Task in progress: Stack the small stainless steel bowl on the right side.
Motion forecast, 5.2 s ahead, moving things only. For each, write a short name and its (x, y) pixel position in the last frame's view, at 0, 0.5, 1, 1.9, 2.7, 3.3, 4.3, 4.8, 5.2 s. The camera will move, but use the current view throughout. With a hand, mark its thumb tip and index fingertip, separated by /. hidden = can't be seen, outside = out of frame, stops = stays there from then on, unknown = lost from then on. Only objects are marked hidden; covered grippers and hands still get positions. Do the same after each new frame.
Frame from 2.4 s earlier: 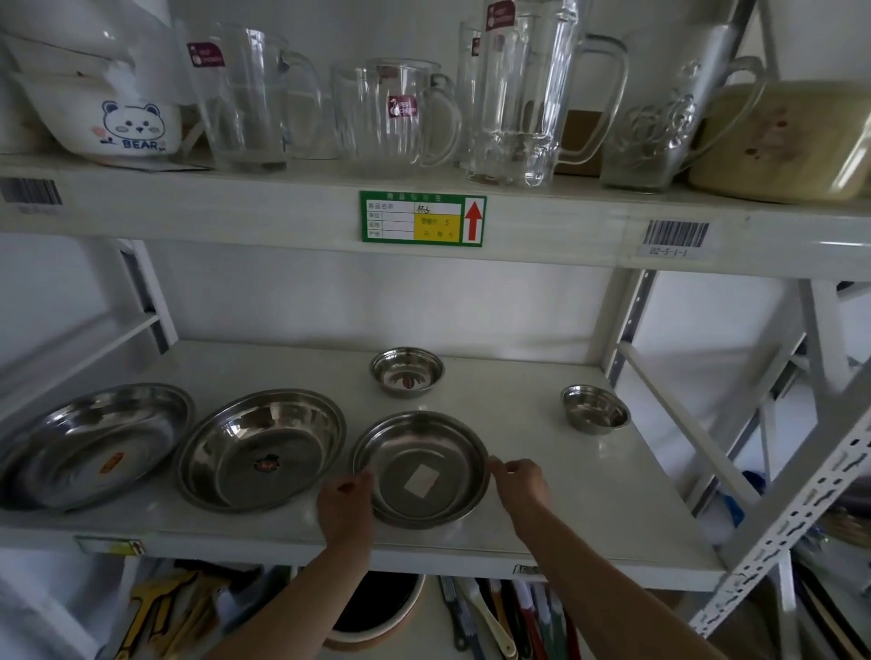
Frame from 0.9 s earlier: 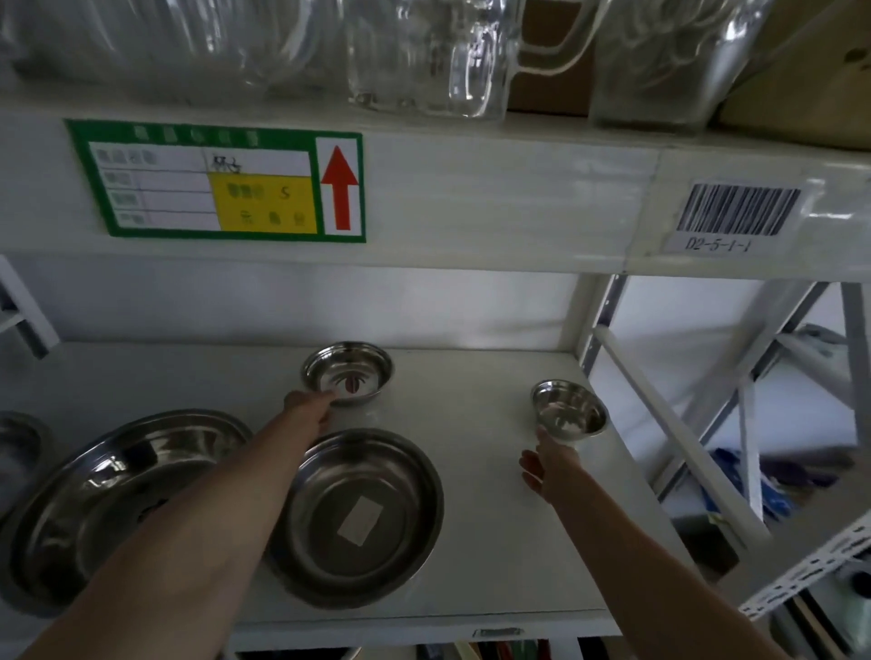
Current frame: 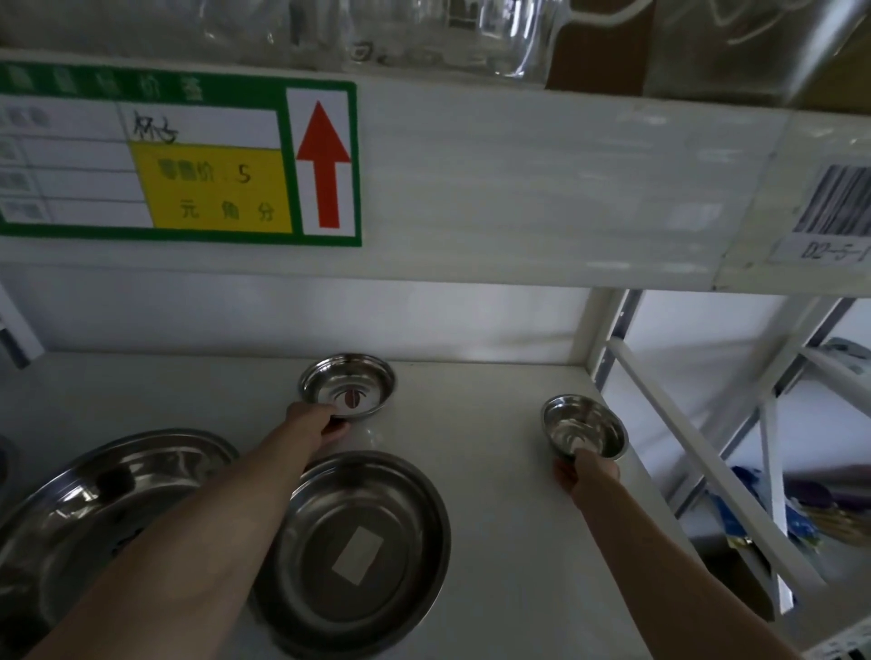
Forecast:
small steel bowl with red sticker: (347, 386) (378, 371) (481, 396) (527, 517) (513, 530) (512, 525) (526, 508) stops
smallest plain steel bowl: (584, 429) (592, 436) (638, 443) (656, 507) (637, 533) (633, 530) (630, 513) stops
left hand: (344, 413)/(335, 411) (380, 404)/(368, 400) (482, 437)/(471, 433) (538, 590)/(528, 583) (521, 606)/(517, 613) (510, 584)/(500, 602) (323, 599)/(334, 659) (121, 630)/outside outside
right hand: (574, 447)/(581, 454) (585, 465)/(592, 458) (646, 490)/(646, 476) (695, 576)/(688, 566) (675, 613)/(670, 613) (717, 594)/(718, 625) (479, 518)/(474, 554) (328, 495)/(324, 533) (225, 458)/(240, 488)

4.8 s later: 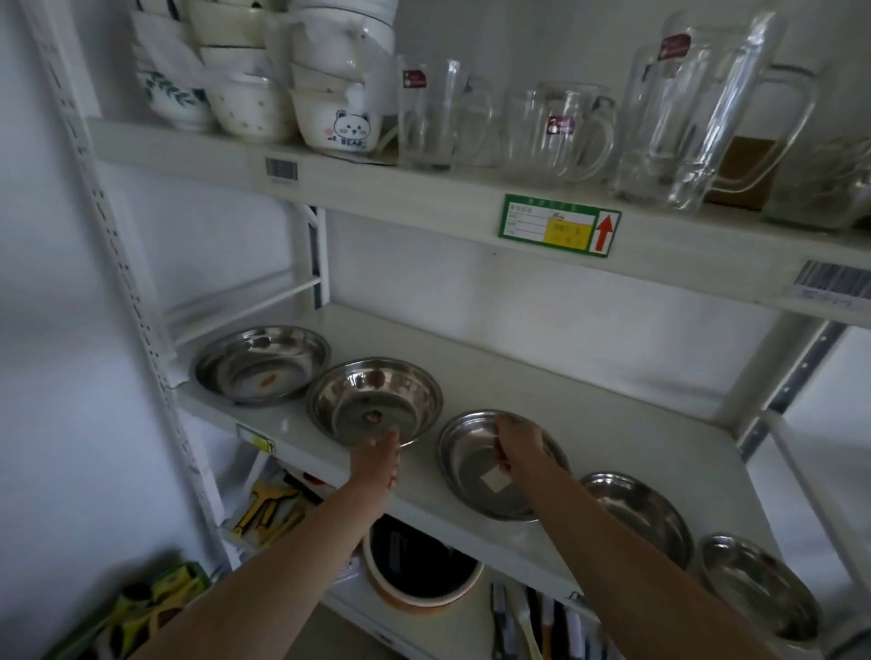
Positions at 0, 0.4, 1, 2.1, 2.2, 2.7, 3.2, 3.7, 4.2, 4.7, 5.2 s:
large steel basin with red sticker: (374, 404) (374, 404) (378, 406) (340, 340) (324, 333) (268, 337) (262, 353) (260, 359) (259, 359) (261, 361) (276, 364)
left hand: (397, 430)/(398, 448) (324, 413)/(322, 428) (314, 411)/(321, 419) (279, 342)/(285, 352) (263, 334)/(270, 343) (206, 342)/(208, 353) (201, 359)/(202, 367) (199, 363)/(194, 373) (194, 359)/(190, 369) (198, 367)/(199, 372) (218, 364)/(212, 372)
right hand: (499, 418)/(494, 436) (441, 379)/(443, 401) (420, 372)/(433, 386) (388, 315)/(395, 323) (374, 309)/(380, 319) (325, 316)/(328, 322) (325, 339)/(322, 340) (323, 340)/(323, 344) (322, 345)/(324, 346) (321, 344)/(326, 351) (338, 355)/(341, 359)

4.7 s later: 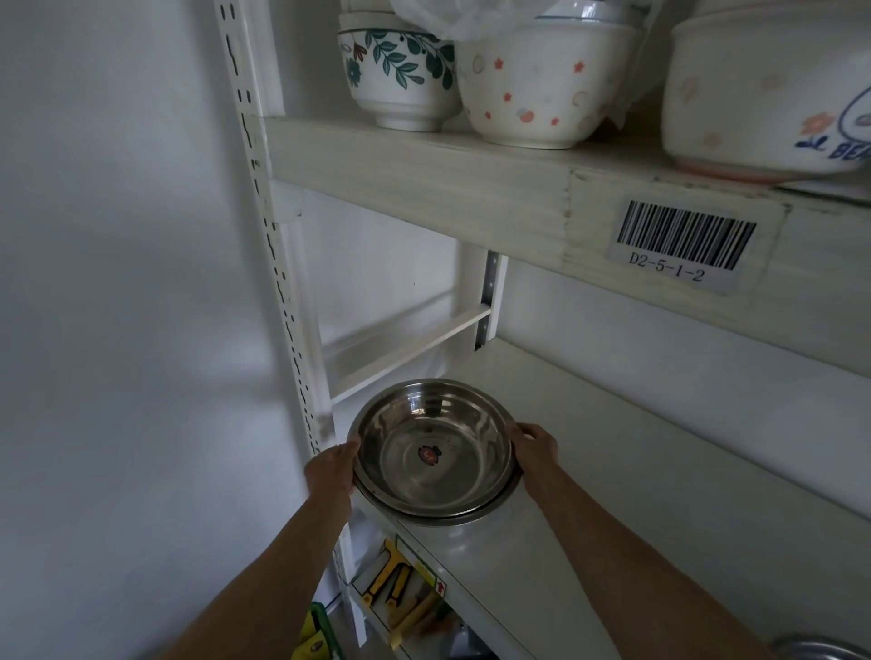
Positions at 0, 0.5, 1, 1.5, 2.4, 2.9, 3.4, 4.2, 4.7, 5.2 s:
large steel dish with orange sticker: (437, 461) (458, 480) (540, 517) (616, 576) (640, 619) stops
large steel basin with red sticker: (434, 449) (456, 464) (530, 498) (604, 556) (640, 607) stops
medium steel dish with white label: (821, 649) (821, 649) (821, 649) (821, 649) (821, 649) (821, 649) outside outside (668, 572) (627, 578)
left hand: (357, 443)/(359, 454) (381, 446)/(375, 462) (445, 465)/(440, 469) (502, 505)/(495, 506) (532, 521)/(502, 515) outside outside outside (550, 525)/(551, 539) (526, 530)/(519, 544)
right hand: (507, 425)/(510, 431) (531, 447)/(532, 449) (612, 481)/(612, 481) (682, 544)/(689, 547) (758, 560)/(769, 600) outside outside outside (752, 554)/(745, 568) (719, 576)/(716, 586)

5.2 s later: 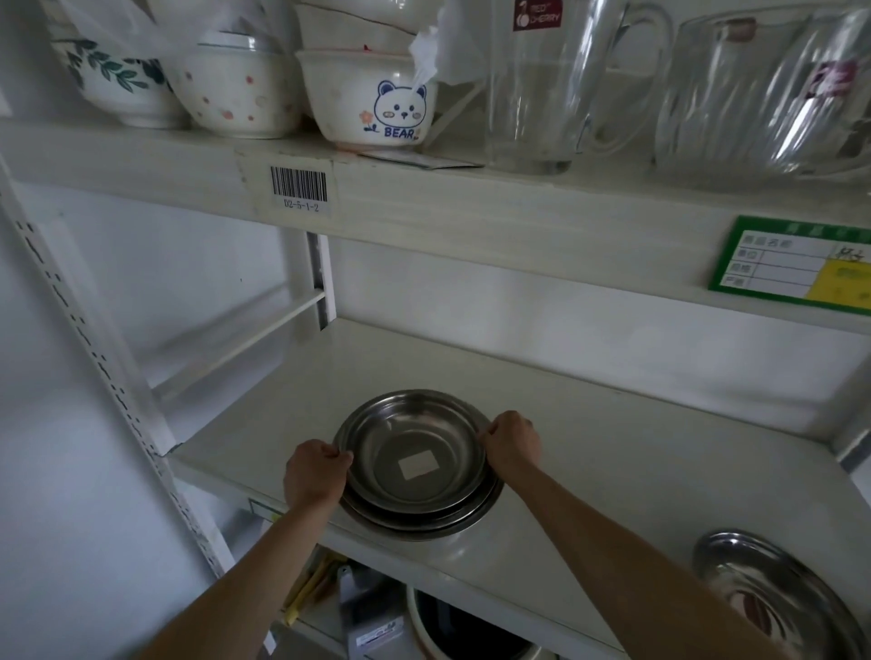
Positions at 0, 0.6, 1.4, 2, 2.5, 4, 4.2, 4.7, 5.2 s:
large steel dish with orange sticker: (419, 476) (419, 476) (419, 469) (493, 493) (518, 503) stops
large steel basin with red sticker: (418, 468) (418, 468) (420, 461) (493, 484) (518, 496) stops
medium steel dish with white label: (414, 450) (411, 454) (420, 460) (489, 483) (514, 494) stops
small steel bowl with red sticker: (778, 599) (778, 599) (778, 599) (778, 599) (778, 599) (778, 599) (771, 604) (792, 605) (728, 520)
smallest plain steel bowl: outside outside outside outside outside outside outside outside (856, 567)
left hand: (351, 449)/(347, 462) (345, 455)/(343, 467) (357, 458)/(348, 458) (423, 470)/(416, 468) (445, 474)/(439, 473) (738, 605)/(684, 592) (714, 604)/(673, 593) (728, 609)/(713, 593) (675, 522)/(667, 509)
right hand: (489, 438)/(489, 445) (492, 432)/(490, 437) (488, 440)/(487, 448) (567, 473)/(562, 483) (594, 487)/(589, 497) outside outside outside outside

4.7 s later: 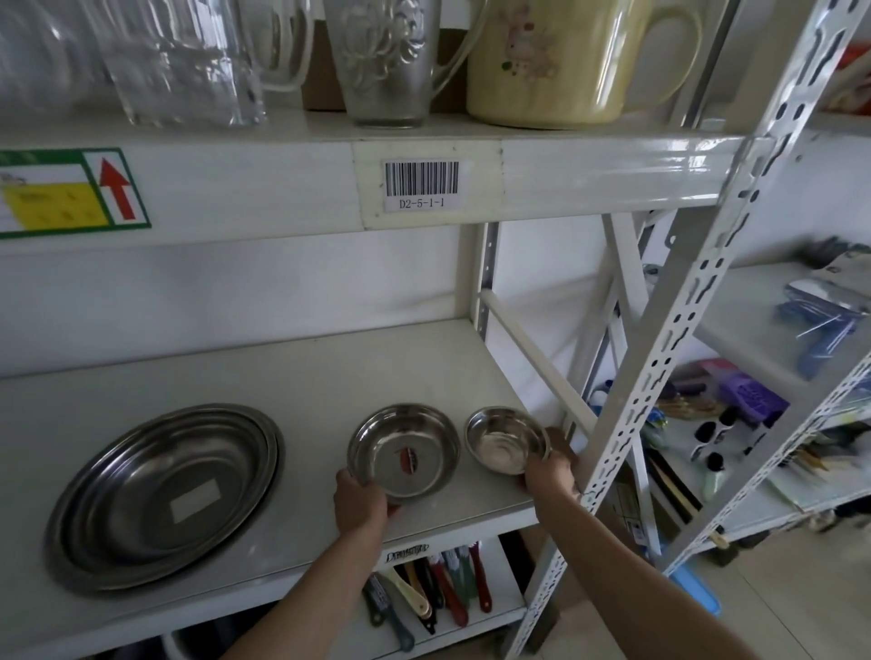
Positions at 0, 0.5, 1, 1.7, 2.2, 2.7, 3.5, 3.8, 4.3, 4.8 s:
small steel bowl with red sticker: (403, 452) (336, 417) (180, 444) (166, 485) (166, 489) (164, 491) (174, 489) stops
smallest plain steel bowl: (506, 441) (450, 400) (335, 382) (201, 442) (190, 473) (176, 486) stops
left hand: (376, 478)/(370, 473) (307, 438)/(304, 431) (154, 472)/(160, 458) (118, 506)/(118, 506) (115, 521)/(113, 512) (74, 517)/(76, 510) (130, 489)/(68, 514) (128, 500)/(68, 515) stops
right hand: (531, 453)/(529, 454) (477, 422)/(471, 419) (365, 394)/(359, 399) (233, 429)/(234, 436) (222, 455)/(222, 469) (211, 460)/(218, 467) (208, 457)/(275, 438) (215, 465)/(279, 438) stops

